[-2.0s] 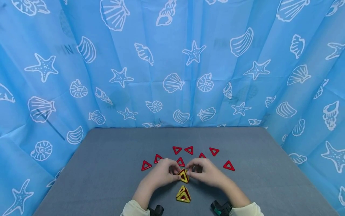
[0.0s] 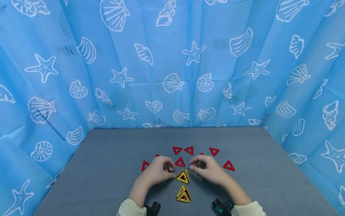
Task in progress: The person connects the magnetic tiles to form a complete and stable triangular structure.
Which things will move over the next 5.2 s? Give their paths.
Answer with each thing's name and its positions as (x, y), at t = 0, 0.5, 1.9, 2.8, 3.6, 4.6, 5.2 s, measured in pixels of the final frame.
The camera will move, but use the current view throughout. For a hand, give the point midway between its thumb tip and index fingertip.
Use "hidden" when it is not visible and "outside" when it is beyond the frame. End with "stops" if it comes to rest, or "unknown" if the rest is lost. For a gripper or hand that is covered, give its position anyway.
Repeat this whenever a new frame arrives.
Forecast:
red triangular magnetic tile: (202, 156) (202, 156) (199, 156) (194, 160) (188, 160) stops
left hand: (179, 173) (164, 161) (180, 164) (182, 164) (182, 164) (160, 159) (163, 159)
right hand: (193, 166) (204, 157) (203, 157) (198, 159) (191, 160) stops

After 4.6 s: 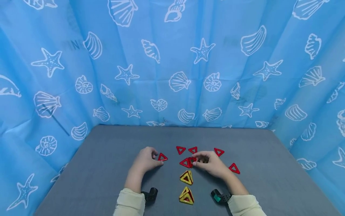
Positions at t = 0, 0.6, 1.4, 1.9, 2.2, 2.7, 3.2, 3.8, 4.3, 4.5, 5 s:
red triangular magnetic tile: (162, 158) (163, 158) (166, 160) (170, 161) (172, 161) (175, 160) (178, 161) (180, 162) (182, 162) stops
left hand: (164, 159) (166, 159) (172, 161) (174, 162) (177, 161) (181, 160) (183, 161) (185, 158) (186, 160) stops

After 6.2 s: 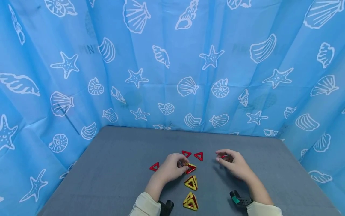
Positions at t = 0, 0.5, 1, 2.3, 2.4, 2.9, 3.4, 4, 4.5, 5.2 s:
red triangular magnetic tile: (240, 177) (240, 177) (240, 177) (218, 165) (215, 165) (203, 163) (196, 168) stops
right hand: (219, 156) (239, 169) (245, 177) (222, 166) (220, 165) (209, 163) (201, 166) (198, 166) stops

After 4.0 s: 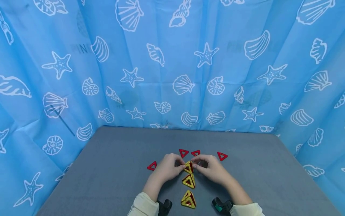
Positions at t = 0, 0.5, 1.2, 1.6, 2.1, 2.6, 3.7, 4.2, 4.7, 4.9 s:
red triangular magnetic tile: (152, 166) (152, 166) (152, 166) (152, 166) (152, 166) (152, 166) (157, 164) (163, 162) (166, 162) (166, 162)
left hand: (189, 167) (189, 168) (189, 167) (189, 167) (183, 163) (160, 160) (160, 166) (166, 165) (169, 164) (170, 164)
right hand: (195, 164) (194, 164) (194, 165) (193, 164) (198, 161) (219, 152) (226, 157) (226, 159) (224, 157) (222, 157)

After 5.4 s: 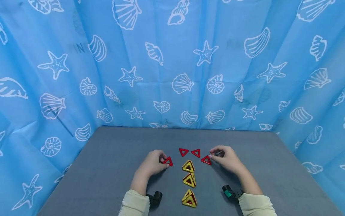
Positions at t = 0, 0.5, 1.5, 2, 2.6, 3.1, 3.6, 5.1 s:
red triangular magnetic tile: (206, 160) (205, 159) (202, 156) (185, 150) (179, 157) (178, 158) (177, 159) (173, 165)
left hand: (171, 163) (172, 163) (173, 163) (174, 163) (175, 164) (176, 164) (178, 155) (173, 160)
right hand: (213, 155) (211, 162) (208, 156) (193, 149) (186, 155) (184, 155) (183, 153) (200, 155)

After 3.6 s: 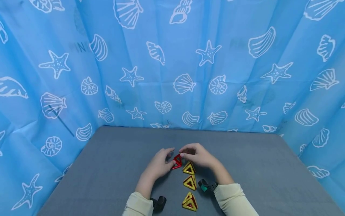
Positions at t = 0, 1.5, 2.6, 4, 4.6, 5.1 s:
red triangular magnetic tile: (197, 155) (197, 155) (197, 155) (184, 157) stops
right hand: (184, 154) (201, 157) (201, 155) (188, 156) stops

